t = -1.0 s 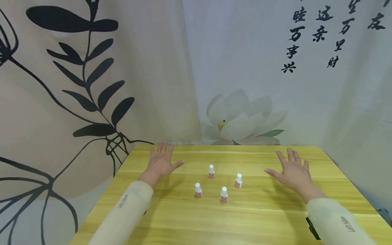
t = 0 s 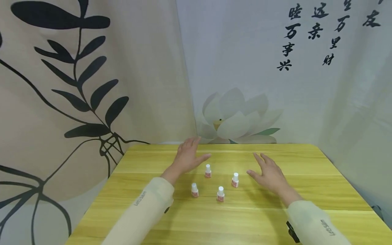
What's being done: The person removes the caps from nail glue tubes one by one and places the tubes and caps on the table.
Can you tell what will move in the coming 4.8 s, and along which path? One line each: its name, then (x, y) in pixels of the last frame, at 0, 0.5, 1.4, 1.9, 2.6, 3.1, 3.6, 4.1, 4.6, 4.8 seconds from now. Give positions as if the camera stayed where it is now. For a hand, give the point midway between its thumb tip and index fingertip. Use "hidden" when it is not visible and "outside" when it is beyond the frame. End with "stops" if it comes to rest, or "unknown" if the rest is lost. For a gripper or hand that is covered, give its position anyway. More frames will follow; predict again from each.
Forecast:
left hand: (202, 145) (215, 149) (225, 159) (229, 164) (232, 170) (233, 172) (233, 173) stops
right hand: (248, 161) (242, 169) (235, 176) (234, 179) (232, 181) stops

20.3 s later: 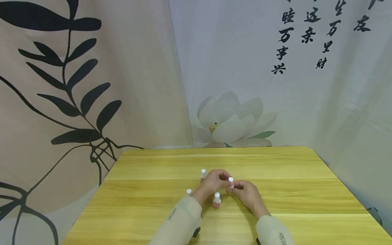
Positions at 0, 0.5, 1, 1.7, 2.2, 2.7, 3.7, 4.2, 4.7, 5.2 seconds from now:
white nail glue brush cap: (231, 180) (231, 180) (231, 180) (230, 180) (230, 180) (230, 180) (230, 176) (228, 174) (226, 174) (225, 174)
left hand: (228, 181) (228, 181) (228, 180) (228, 182) (228, 182) (228, 181) (228, 177) (226, 176) (224, 175) (223, 175)

